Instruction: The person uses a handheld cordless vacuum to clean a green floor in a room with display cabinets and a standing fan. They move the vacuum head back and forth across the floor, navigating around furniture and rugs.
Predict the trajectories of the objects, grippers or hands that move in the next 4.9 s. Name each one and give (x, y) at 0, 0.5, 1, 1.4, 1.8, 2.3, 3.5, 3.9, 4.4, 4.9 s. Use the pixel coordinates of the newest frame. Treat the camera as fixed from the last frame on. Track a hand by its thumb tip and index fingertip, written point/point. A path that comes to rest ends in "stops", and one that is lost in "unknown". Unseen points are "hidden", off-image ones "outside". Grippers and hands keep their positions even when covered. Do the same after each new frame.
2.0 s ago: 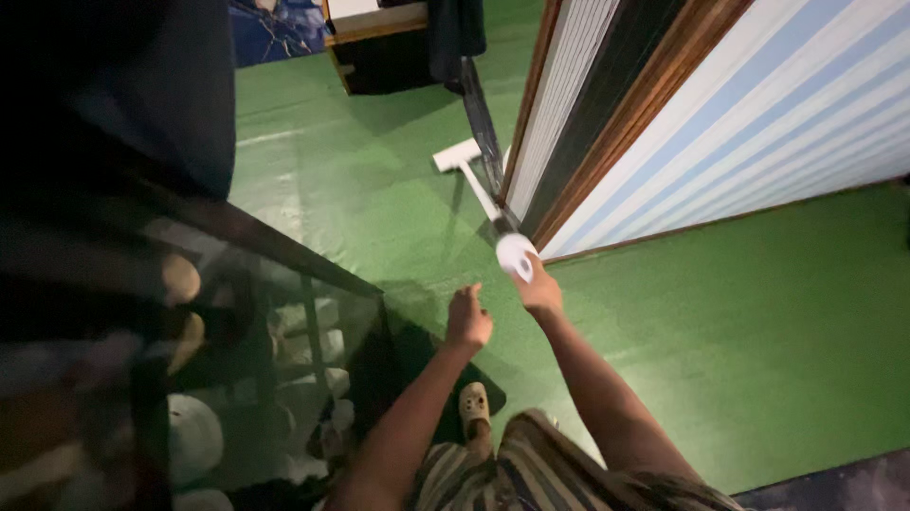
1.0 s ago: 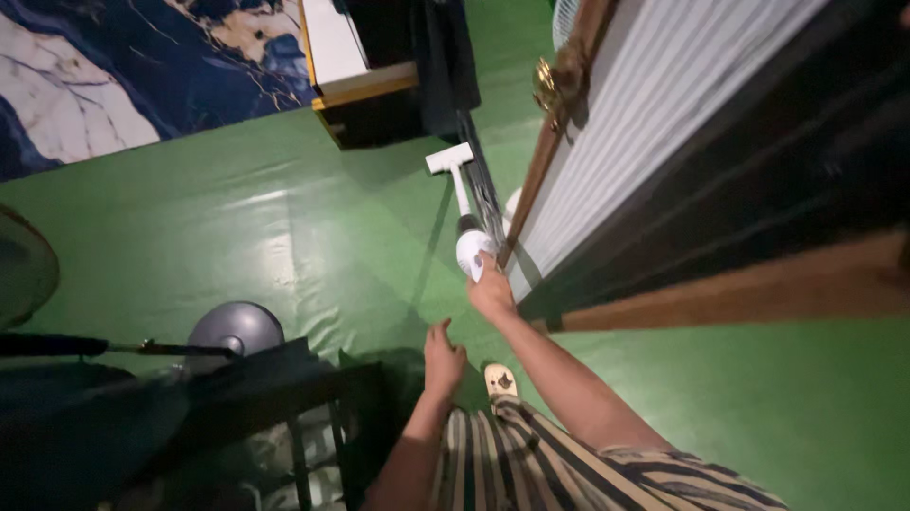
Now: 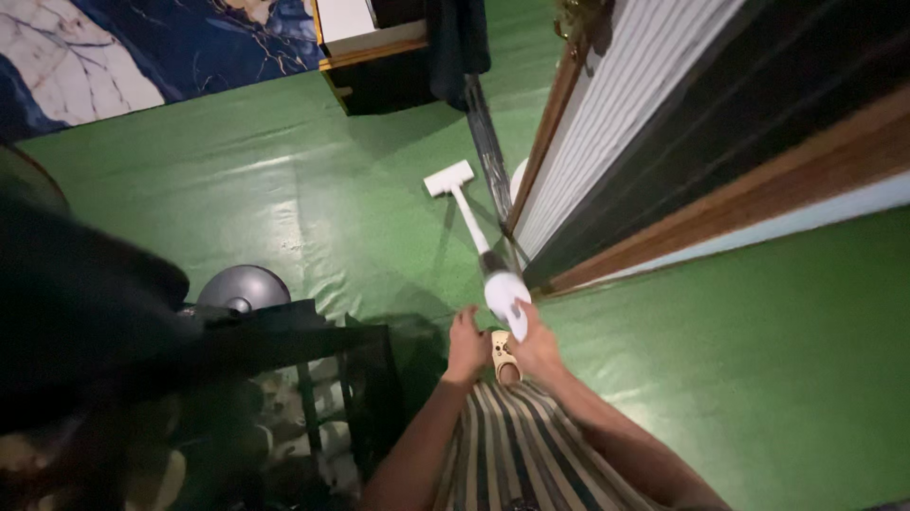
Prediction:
white cordless stick vacuum: (489, 258) (448, 147) (471, 275) (461, 277) (407, 168) (433, 234) outside outside outside outside
left hand: (487, 332)/(475, 306) (464, 303)/(450, 278) (468, 346)/(460, 320) (461, 341)/(452, 315) (443, 315)/(425, 293) (451, 353)/(435, 329) outside outside outside outside
right hand: (512, 336)/(520, 300) (465, 197)/(472, 169) (499, 340)/(507, 303) (495, 348)/(496, 311) (437, 216)/(439, 188) (469, 285)/(470, 254) outside outside outside outside

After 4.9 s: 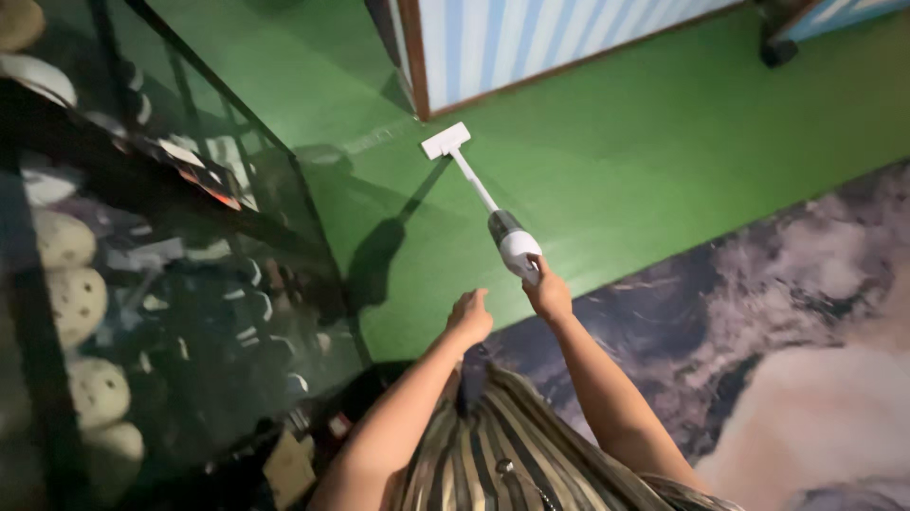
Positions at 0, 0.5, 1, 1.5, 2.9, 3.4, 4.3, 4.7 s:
white cordless stick vacuum: (500, 221) (614, 388) (560, 265) (550, 171) (607, 158) (579, 213) (533, 315) (441, 199)
left hand: (482, 310)/(482, 290) (629, 431)/(633, 404) (549, 343)/(548, 319) (656, 319)/(701, 273) (523, 238)/(529, 232) (558, 307)/(546, 284) (565, 390)/(543, 371) (462, 324)/(443, 317)
right hand: (524, 282)/(530, 255) (660, 492)/(670, 455) (579, 334)/(589, 307) (560, 229)/(569, 206) (607, 212)/(620, 193) (592, 281)/(603, 249) (592, 399)/(586, 351) (482, 258)/(482, 219)

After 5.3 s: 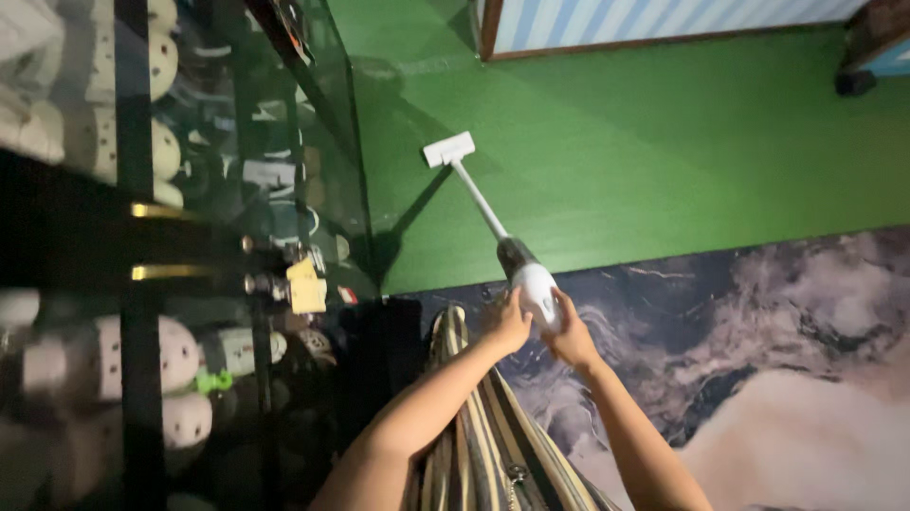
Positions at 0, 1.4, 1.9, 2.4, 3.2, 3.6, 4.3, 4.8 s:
white cordless stick vacuum: (510, 250) (406, 127) (432, 283) (401, 245) (403, 162) (467, 326) (471, 367) (547, 401)
left hand: (531, 312)/(517, 283) (430, 238)/(415, 216) (441, 299)/(421, 289) (398, 274)/(387, 275) (421, 264)/(413, 264) (491, 362)/(467, 349) (496, 386)/(466, 373) (525, 395)/(499, 383)
right hand: (545, 334)/(553, 288) (433, 193)/(442, 156) (466, 375)/(473, 325) (416, 323)/(433, 281) (428, 227)/(438, 188) (506, 419)/(513, 370) (514, 472)/(519, 421) (594, 480)/(606, 440)

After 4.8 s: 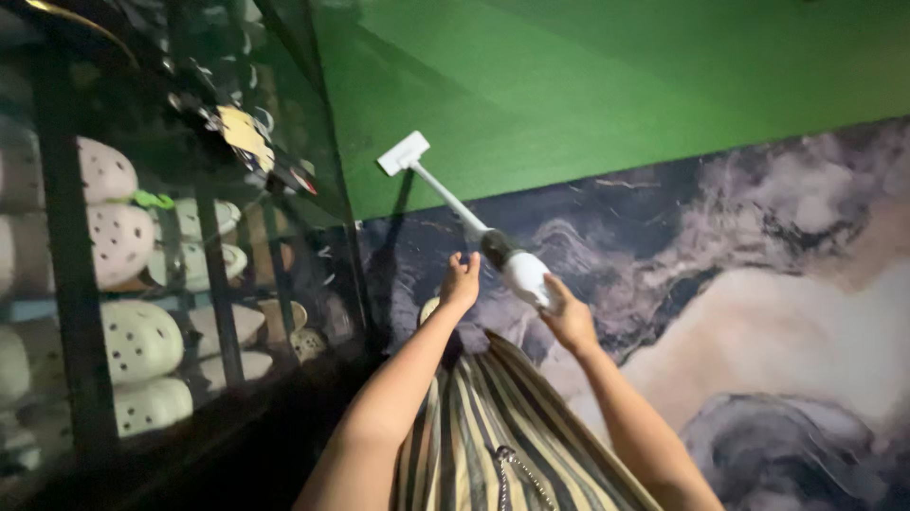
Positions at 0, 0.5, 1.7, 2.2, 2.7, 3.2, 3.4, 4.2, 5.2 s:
white cordless stick vacuum: (492, 243) (554, 287) (536, 71) (572, 54) outside outside outside outside outside
left hand: (476, 250)/(455, 250) (568, 296)/(543, 287) (495, 131)/(473, 123) (560, 82)/(535, 69) (551, 7)/(527, 3) outside outside outside outside
right hand: (538, 308)/(547, 271) (588, 369)/(600, 338) (556, 132)/(568, 111) (574, 124)/(588, 103) outside (576, 53)/(593, 36) (536, 33)/(557, 24) outside outside

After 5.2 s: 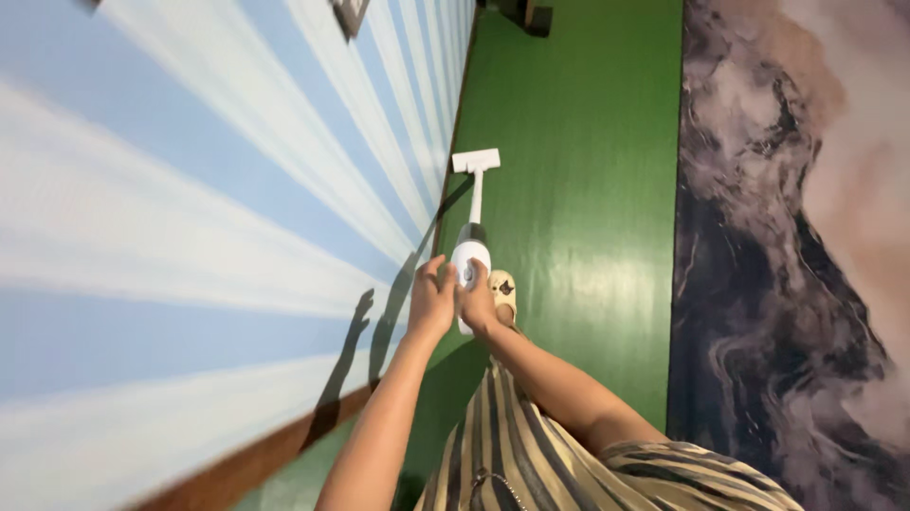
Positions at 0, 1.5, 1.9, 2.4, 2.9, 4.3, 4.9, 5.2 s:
white cordless stick vacuum: (473, 231) (501, 10) (506, 2) (541, 149) (526, 201) (572, 247) (571, 109) (569, 35)
left hand: (450, 266)/(440, 256) (476, 106)/(466, 120) (485, 120)/(473, 132) (516, 190)/(502, 188) (522, 236)/(509, 234) (543, 254)/(528, 250) (524, 208)/(509, 210) (500, 176)/(487, 184)
right hand: (454, 282)/(476, 259) (495, 41)/(512, 33) (503, 41)/(519, 29) (561, 196)/(576, 182) (533, 267)/(547, 243) (589, 316)/(605, 298) (584, 157)/(597, 144) (577, 73)/(590, 62)

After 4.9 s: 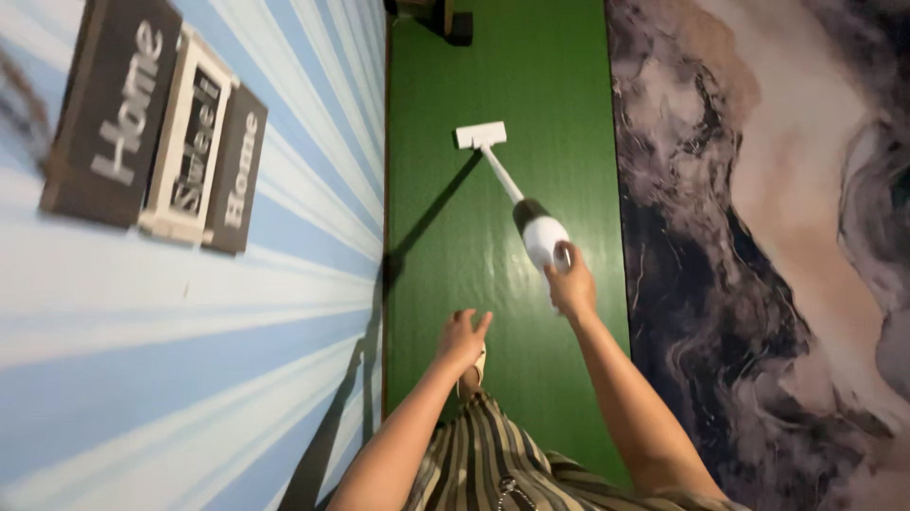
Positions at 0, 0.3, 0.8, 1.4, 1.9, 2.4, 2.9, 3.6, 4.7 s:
white cordless stick vacuum: (526, 212) (509, 113) (510, 202) (527, 466) (528, 411) outside (585, 496) (597, 387) (665, 437)
left hand: (488, 317)/(471, 312) (457, 283)/(442, 285) (477, 323)/(463, 318) (502, 448)/(506, 423) (511, 497)/(504, 472) outside outside/(525, 493) (527, 489)/(521, 467) outside/(601, 493)
right hand: (548, 268)/(559, 248) (524, 157)/(537, 141) (526, 261)/(543, 237) outside (558, 491)/(574, 462) outside outside (609, 461)/(630, 438) (673, 509)/(690, 490)

